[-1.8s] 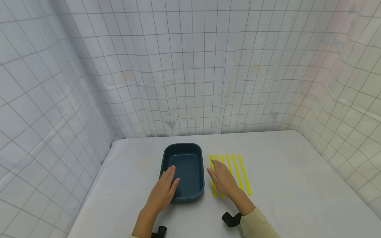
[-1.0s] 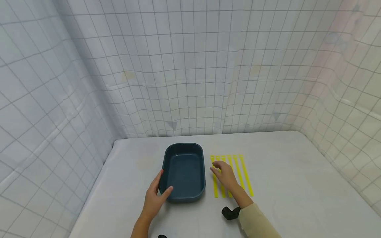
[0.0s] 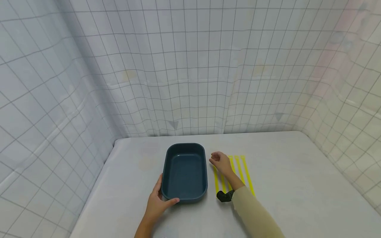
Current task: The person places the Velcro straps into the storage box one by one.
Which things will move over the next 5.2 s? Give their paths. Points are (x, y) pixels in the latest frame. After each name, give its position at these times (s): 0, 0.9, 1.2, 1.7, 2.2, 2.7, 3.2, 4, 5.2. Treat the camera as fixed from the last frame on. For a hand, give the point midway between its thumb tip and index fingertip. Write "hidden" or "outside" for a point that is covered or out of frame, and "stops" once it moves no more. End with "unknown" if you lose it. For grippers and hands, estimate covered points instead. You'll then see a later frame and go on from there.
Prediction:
yellow Velcro strap: (215, 177) (215, 177) (216, 177) (216, 177) (216, 176) (216, 175) (217, 172) (220, 166) (196, 155)

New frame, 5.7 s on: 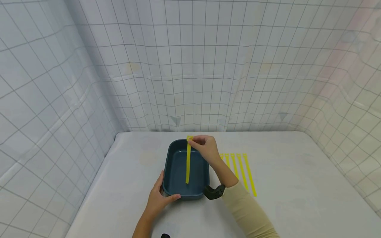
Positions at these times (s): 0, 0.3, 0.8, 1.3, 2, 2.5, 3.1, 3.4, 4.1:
yellow Velcro strap: (188, 160) (182, 163) (178, 166) (176, 170) (175, 169) stops
right hand: (184, 141) (178, 145) (175, 148) (175, 151) (175, 151) (175, 152) (173, 153) (172, 154) (171, 156)

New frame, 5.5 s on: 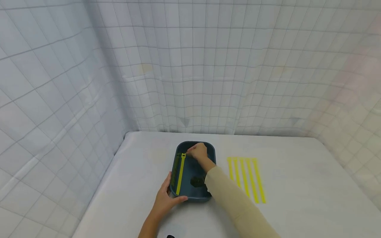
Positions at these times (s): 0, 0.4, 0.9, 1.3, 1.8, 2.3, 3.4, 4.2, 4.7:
right hand: (181, 152) (185, 142) (197, 138) (206, 139) (213, 146) (220, 151) (224, 161) stops

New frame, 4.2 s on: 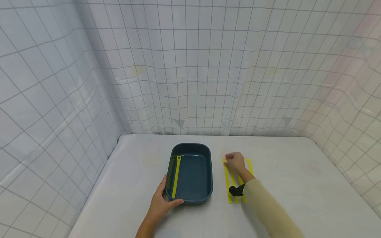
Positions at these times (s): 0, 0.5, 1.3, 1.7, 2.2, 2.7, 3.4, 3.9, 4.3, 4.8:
right hand: (219, 160) (219, 161) (219, 162) (220, 160) (221, 159) (224, 158) (226, 155) (230, 156) (233, 157) (234, 156)

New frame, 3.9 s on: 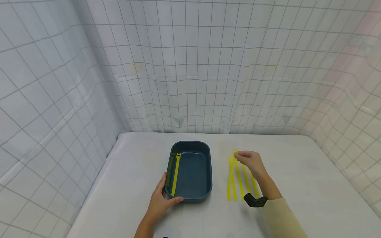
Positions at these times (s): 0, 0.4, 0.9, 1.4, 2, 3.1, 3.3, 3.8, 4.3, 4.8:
yellow Velcro strap: (231, 175) (233, 176) (234, 175) (233, 174) (232, 167) (201, 164) (196, 166) (184, 171) (181, 173) (181, 173)
right hand: (230, 154) (233, 155) (233, 154) (232, 154) (231, 146) (199, 143) (194, 146) (183, 151) (179, 153) (178, 154)

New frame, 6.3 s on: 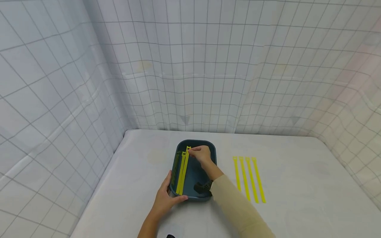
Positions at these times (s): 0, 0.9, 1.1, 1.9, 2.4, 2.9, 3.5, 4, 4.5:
right hand: (183, 150) (184, 153) (184, 154) (184, 155) (184, 155) (184, 154) (188, 149) (197, 143) (208, 141)

